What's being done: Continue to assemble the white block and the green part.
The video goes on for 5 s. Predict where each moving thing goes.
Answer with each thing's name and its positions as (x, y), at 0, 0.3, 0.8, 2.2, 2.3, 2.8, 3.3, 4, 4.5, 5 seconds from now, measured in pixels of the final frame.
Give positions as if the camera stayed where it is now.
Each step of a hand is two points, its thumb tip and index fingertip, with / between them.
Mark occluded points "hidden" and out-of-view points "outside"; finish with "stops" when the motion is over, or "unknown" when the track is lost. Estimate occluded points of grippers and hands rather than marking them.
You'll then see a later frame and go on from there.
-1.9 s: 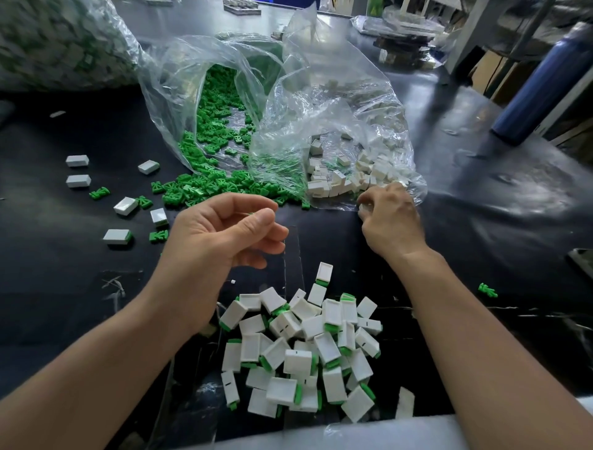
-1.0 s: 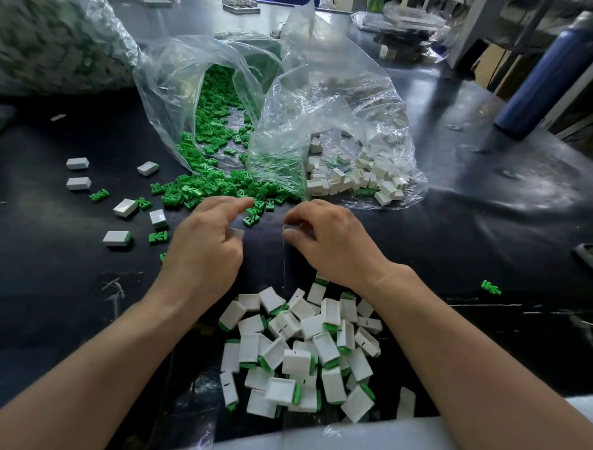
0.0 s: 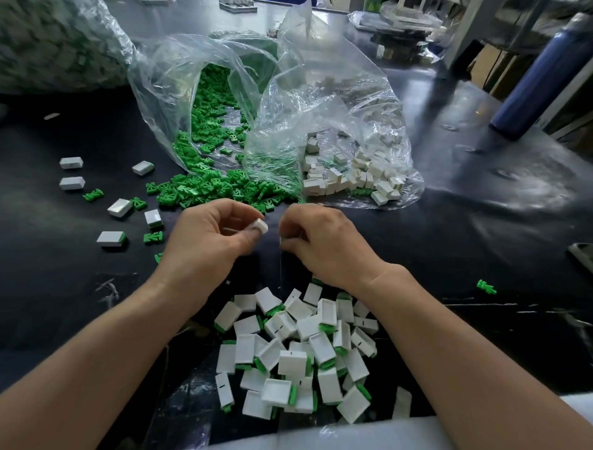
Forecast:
white block: (258, 226) (263, 226) (266, 226) (267, 248) (268, 251) (269, 229) (276, 233) (276, 240) (277, 242) hidden
green plastic clip: (285, 231) (290, 224) (285, 216) (275, 246) (275, 248) (279, 223) (284, 229) (277, 231) hidden hidden
left hand: (267, 225)/(267, 220) (267, 231)/(267, 218) (269, 231)/(267, 218) (280, 255)/(274, 206) (275, 256)/(275, 205) (276, 242)/(271, 193) (281, 243)/(279, 195) (280, 240)/(280, 197) (282, 236)/(280, 198) (290, 250)/(275, 193)
right hand: (279, 235)/(274, 228) (284, 215)/(288, 213) (284, 211)/(282, 207) (277, 241)/(289, 252) (276, 243)/(288, 253) (278, 204)/(287, 242) (276, 196)/(264, 250) (267, 200)/(261, 255) (267, 202)/(269, 256) (264, 204)/(267, 242)

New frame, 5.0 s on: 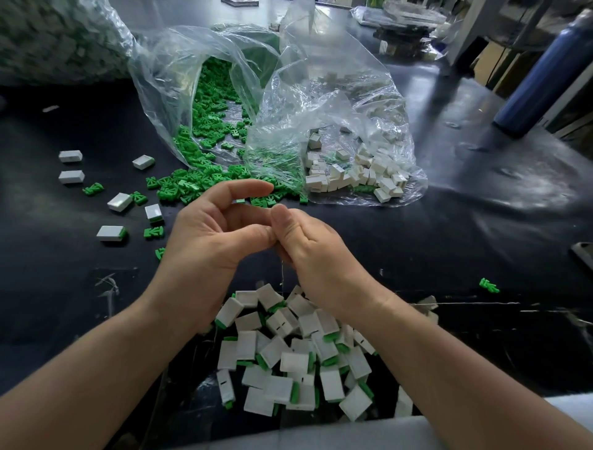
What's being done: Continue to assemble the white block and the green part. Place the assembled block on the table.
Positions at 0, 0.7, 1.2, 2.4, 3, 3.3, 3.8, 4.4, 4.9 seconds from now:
white block: hidden hidden hidden (383, 183) (352, 199) (286, 219) (270, 230) (252, 221) (251, 221)
left hand: (293, 246)/(278, 189) (277, 235)/(275, 190) (277, 231)/(276, 189) (276, 213)/(282, 210) (275, 218)/(277, 217) (284, 240)/(278, 208) (285, 235)/(282, 216) (260, 225)/(258, 212) (261, 224)/(259, 210)
right hand: (267, 199)/(270, 238) (268, 200)/(249, 218) (268, 198)/(250, 226) (374, 186)/(382, 163) (350, 194)/(337, 184) (282, 210)/(283, 203) (267, 225)/(270, 219) (279, 209)/(272, 183) (277, 212)/(273, 204)

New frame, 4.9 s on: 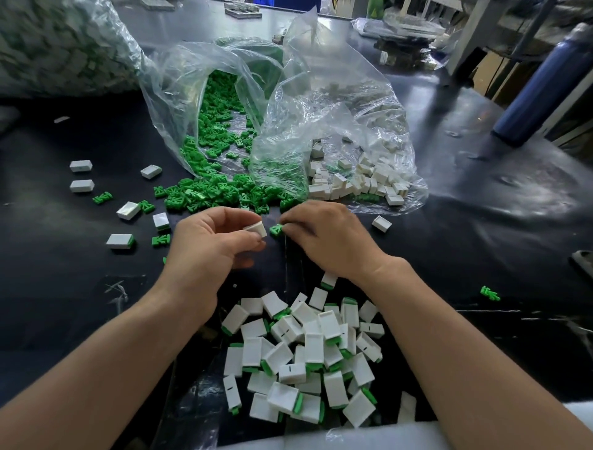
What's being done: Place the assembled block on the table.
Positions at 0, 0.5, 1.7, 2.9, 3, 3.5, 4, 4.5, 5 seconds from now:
white block: (256, 230) (263, 233) (277, 236) (274, 247) (277, 243) (279, 228) (280, 232) (282, 234) (280, 242)
green plastic clip: hidden (299, 226) (281, 231) hidden hidden (289, 222) (286, 230) (287, 227) (279, 232)
left hand: (265, 233)/(264, 219) (270, 238)/(271, 227) (283, 241)/(280, 232) (287, 255)/(282, 218) (285, 249)/(280, 213) (281, 238)/(278, 204) (288, 242)/(286, 208) (290, 234)/(286, 203) (285, 238)/(289, 208)
right hand: (281, 220)/(277, 213) (290, 228)/(288, 218) (280, 229)/(280, 239) (278, 240)/(292, 257) (279, 233)/(291, 253) (286, 198)/(261, 259) (282, 205)/(274, 251) (280, 202)/(272, 253) (272, 207)/(265, 257)

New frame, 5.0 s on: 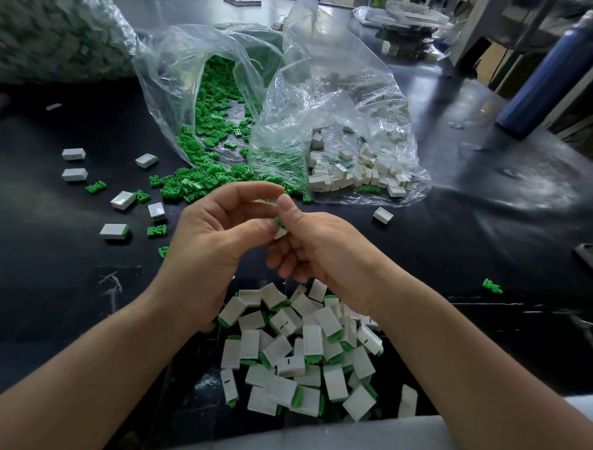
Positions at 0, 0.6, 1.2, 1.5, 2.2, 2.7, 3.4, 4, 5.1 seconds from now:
white block: (280, 232) hidden hidden hidden hidden (278, 230) (314, 303) stops
green plastic clip: (279, 222) hidden hidden hidden hidden (283, 218) (329, 301) stops
white block: (383, 215) (383, 215) (383, 215) (383, 215) (383, 215) (383, 215) (381, 211) (271, 231) (265, 227)
left hand: (284, 227)/(289, 196) (282, 237)/(283, 196) (283, 240)/(284, 198) (281, 239)/(283, 200) (282, 236)/(281, 200) (277, 223)/(279, 199) (277, 228)/(279, 221) (273, 229)/(271, 215) (270, 238)/(271, 219)
right hand: (271, 195)/(264, 247) (264, 205)/(269, 240) (267, 205)/(273, 239) (266, 205)/(269, 239) (271, 200)/(257, 238) (291, 193)/(297, 236) (375, 208)/(373, 195) (288, 232)/(270, 218) (288, 217)/(283, 212)

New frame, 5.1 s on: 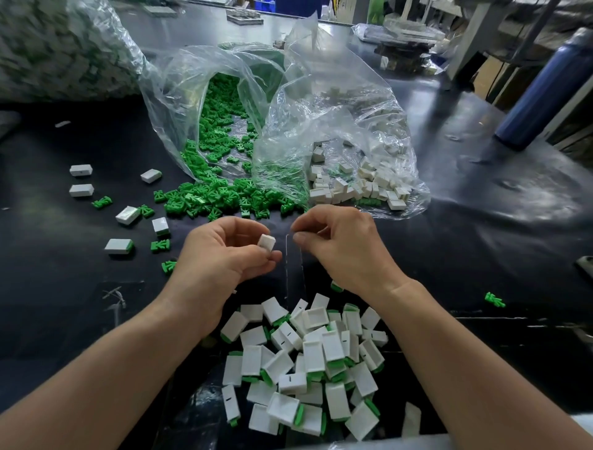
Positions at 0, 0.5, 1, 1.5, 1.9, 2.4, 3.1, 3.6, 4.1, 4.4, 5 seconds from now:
white block: (266, 243) (267, 243) (274, 239) (279, 242) (275, 246) (276, 257) (278, 239) (281, 245) (279, 235) (281, 246) (278, 252)
left hand: (272, 252)/(272, 234) (278, 250)/(281, 228) (279, 243)/(276, 234) (284, 247)/(280, 240) (284, 250)/(275, 227) (291, 266)/(285, 227) (283, 248)/(278, 213) (292, 253)/(287, 216) (290, 245)/(281, 203) (295, 245)/(283, 206) (275, 246)/(281, 214)
right hand: (290, 232)/(284, 226) (286, 228)/(291, 226) (285, 227)/(289, 227) (282, 231)/(285, 249) (283, 237)/(292, 260) (282, 254)/(302, 268) (286, 205)/(263, 265) (280, 210)/(274, 264) (285, 205)/(261, 259) (277, 213)/(267, 260) (271, 219)/(267, 266)

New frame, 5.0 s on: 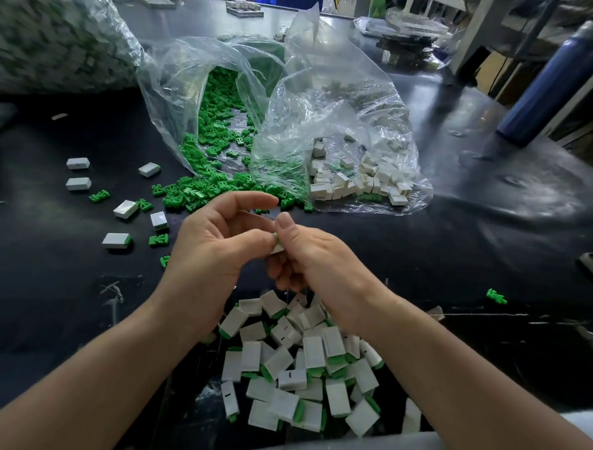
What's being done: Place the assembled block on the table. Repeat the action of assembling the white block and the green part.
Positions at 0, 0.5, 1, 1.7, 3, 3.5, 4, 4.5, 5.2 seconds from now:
white block: (278, 247) (281, 245) (285, 244) (312, 283) stops
green plastic clip: hidden hidden (291, 232) (316, 274) stops
white block: hidden hidden hidden hidden (338, 218) (323, 213) (308, 232) (294, 227) (273, 220)
bunch of green plastic clips: hidden hidden (267, 194) (267, 194) (282, 232) stops
bunch of white blocks: hidden (325, 189) (325, 189) (325, 189) (322, 226) (317, 232) stops
left hand: (276, 240)/(282, 208) (276, 244)/(282, 206) (286, 237)/(286, 209) (262, 216)/(264, 188) (262, 229)/(276, 215) (285, 236)/(280, 204) (304, 246)/(310, 229) (300, 235)/(305, 228) (295, 233)/(292, 204)
right hand: (271, 213)/(267, 260) (269, 212)/(267, 253) (293, 192)/(283, 257) (341, 195)/(334, 178) (341, 221)/(318, 199) (304, 224)/(312, 194) (292, 239)/(289, 213) (286, 232)/(273, 206) (300, 210)/(301, 193)

